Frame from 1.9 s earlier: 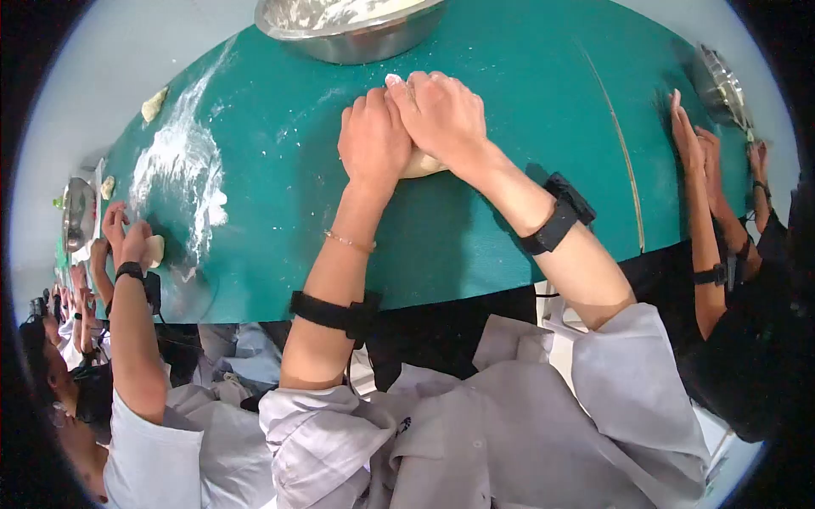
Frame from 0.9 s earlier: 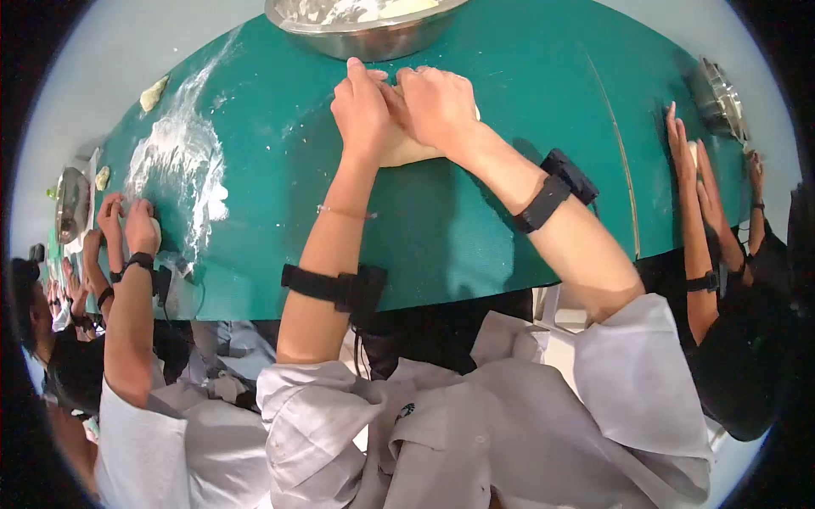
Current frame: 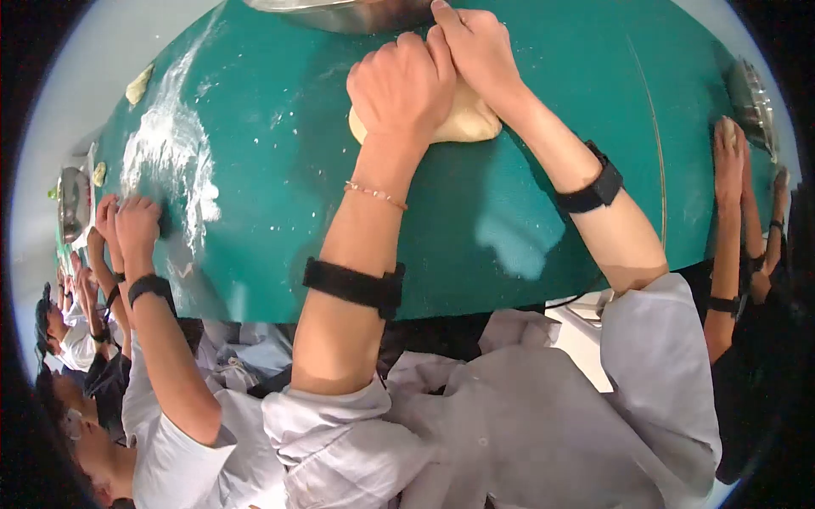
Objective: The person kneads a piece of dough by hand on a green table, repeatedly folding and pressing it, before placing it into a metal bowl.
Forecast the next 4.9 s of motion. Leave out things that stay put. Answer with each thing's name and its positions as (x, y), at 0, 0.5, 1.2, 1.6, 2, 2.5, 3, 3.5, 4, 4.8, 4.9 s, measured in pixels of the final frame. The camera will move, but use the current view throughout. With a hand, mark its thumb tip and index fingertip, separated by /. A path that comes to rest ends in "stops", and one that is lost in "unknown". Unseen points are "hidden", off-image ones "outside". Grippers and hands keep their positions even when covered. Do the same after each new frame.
large piece of pale dough: (452, 117) (430, 118) (416, 109) (417, 175) (431, 182) (424, 141) (423, 148) (427, 206) (437, 207) (419, 137) (419, 134)
left hand: (437, 36)/(416, 65) (412, 23)/(404, 43) (383, 37)/(373, 66) (385, 98)/(376, 106) (396, 84)/(391, 105) (389, 58)/(382, 83) (401, 134)/(407, 97) (403, 215)/(415, 181) (414, 142)/(404, 140) (401, 63)/(378, 91) (384, 59)/(382, 76)
right hand: (438, 5)/(438, 36) (422, 20)/(429, 44) (390, 27)/(423, 47) (404, 106)/(426, 107) (410, 104)/(430, 109) (407, 79)/(427, 89) (417, 114)/(422, 97) (463, 217)/(465, 190) (415, 165)/(443, 164) (403, 72)/(443, 87) (408, 74)/(444, 96)

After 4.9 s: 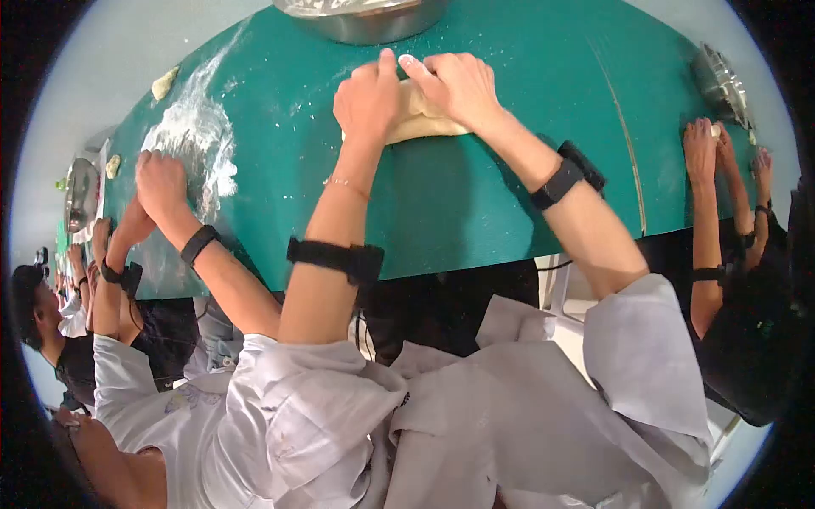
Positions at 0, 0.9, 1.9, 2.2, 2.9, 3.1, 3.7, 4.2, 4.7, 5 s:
large piece of pale dough: (414, 115) (438, 102) (423, 105) (441, 122) (395, 110) (390, 112) (415, 130) (439, 128) (421, 108) (405, 117)
left hand: (388, 55)/(385, 73) (441, 40)/(425, 63) (401, 70)/(388, 89) (416, 100)/(402, 111) (348, 46)/(358, 45) (351, 69)/(359, 72) (404, 72)/(383, 86) (433, 108)/(406, 109) (409, 70)/(395, 86) (365, 60)/(357, 46)
right hand: (405, 64)/(432, 86) (453, 26)/(448, 37) (397, 49)/(416, 69) (416, 58)/(423, 83) (402, 98)/(426, 77) (387, 96)/(411, 78) (398, 86)/(412, 91) (440, 51)/(447, 48) (421, 73)/(437, 75) (428, 80)/(449, 82)

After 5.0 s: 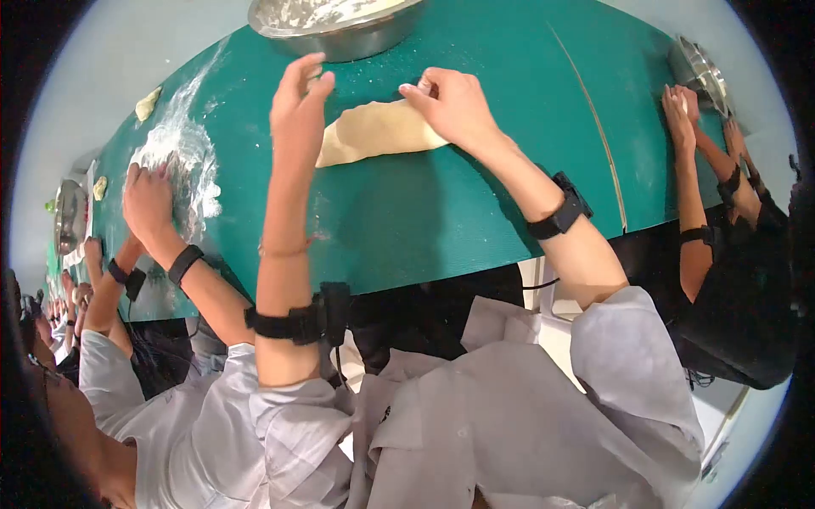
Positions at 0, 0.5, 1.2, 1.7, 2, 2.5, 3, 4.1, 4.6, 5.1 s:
large piece of pale dough: (379, 132) (401, 122) (426, 114) (449, 127) (453, 139) (412, 146) (417, 116) (409, 114) (413, 126) (416, 137)
left hand: (338, 79)/(330, 64) (396, 162)/(370, 125) (487, 188)/(478, 183) (477, 171)/(493, 153) (491, 193)/(506, 181) (366, 97)/(383, 89) (352, 85)/(354, 85) (360, 50)/(402, 79) (403, 130)/(399, 120) (387, 73)/(387, 97)
right hand: (401, 95)/(421, 95) (427, 124)/(426, 73) (414, 65)/(397, 44) (417, 81)/(426, 114) (458, 112)/(420, 99) (398, 160)/(405, 127) (383, 56)/(399, 73) (414, 34)/(404, 69) (400, 123)/(393, 138) (381, 57)/(396, 92)

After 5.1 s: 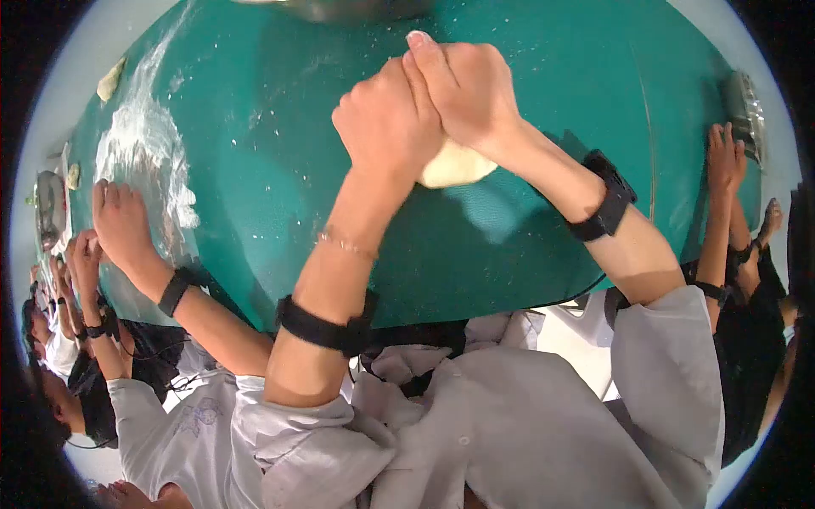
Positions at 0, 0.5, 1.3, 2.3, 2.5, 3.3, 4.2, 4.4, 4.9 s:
large piece of pale dough: (452, 163) (459, 210) (437, 171) (467, 212) (474, 221) (482, 267) (430, 131) (442, 178) hidden
left hand: (421, 60)/(414, 91) (434, 131)/(414, 115) (394, 66)/(385, 103) (484, 217)/(479, 222) (450, 117)/(444, 148) (476, 205)/(443, 150) (394, 37)/(385, 68) (410, 120)/(401, 109) (434, 141)/(427, 163)
right hand: (416, 39)/(428, 86) (469, 155)/(464, 147) (395, 69)/(416, 85) (500, 216)/(501, 211) (455, 103)/(458, 134) (488, 241)/(479, 183) (403, 33)/(420, 48) (443, 122)/(444, 122) (432, 152)/(443, 146)

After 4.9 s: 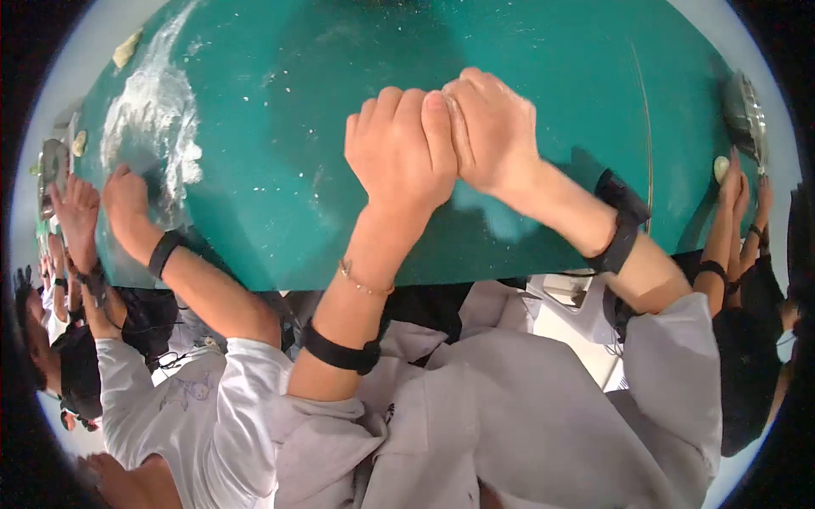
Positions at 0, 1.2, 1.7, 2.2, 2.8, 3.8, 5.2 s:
large piece of pale dough: hidden (425, 142) (469, 219) (432, 167) (473, 140) (410, 174) (514, 173)
left hand: (436, 87)/(429, 113) (345, 11)/(381, 34) (445, 154)/(439, 180) (417, 77)/(400, 103) (375, 76)/(421, 101) (322, 114)/(364, 103) (501, 141)/(491, 150)
right hand: (434, 98)/(445, 100) (430, 77)/(452, 87) (463, 177)/(463, 171) (409, 90)/(425, 100) (485, 67)/(491, 59) (381, 199)/(402, 142) (511, 124)/(486, 132)

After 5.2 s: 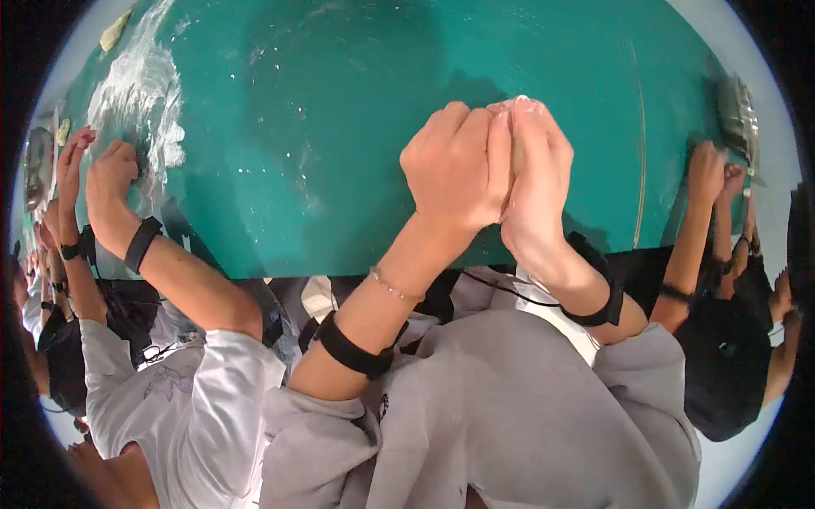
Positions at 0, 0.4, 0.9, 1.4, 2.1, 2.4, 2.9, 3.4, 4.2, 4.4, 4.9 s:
large piece of pale dough: (517, 155) (481, 130) (453, 209) (420, 140) (387, 64) (436, 84) (437, 94) (439, 104) (414, 106) (414, 137) (383, 104)
left hand: (505, 122)/(492, 131) (501, 52)/(476, 71) (453, 142)/(431, 81) (333, 52)/(404, 33) (315, 133)/(336, 113) (367, 41)/(383, 34) (522, 128)/(482, 101) (452, 27)/(436, 37) (336, 32)/(373, 9) (335, 24)/(362, 9) outside
right hand: (517, 105)/(490, 112) (529, 47)/(488, 52) (469, 113)/(428, 147) (407, 142)/(419, 103) outside/(364, 9) outside/(444, 18) (484, 119)/(484, 142) outside/(429, 11) (398, 104)/(415, 59) (433, 169)/(389, 76) (407, 108)/(395, 78)

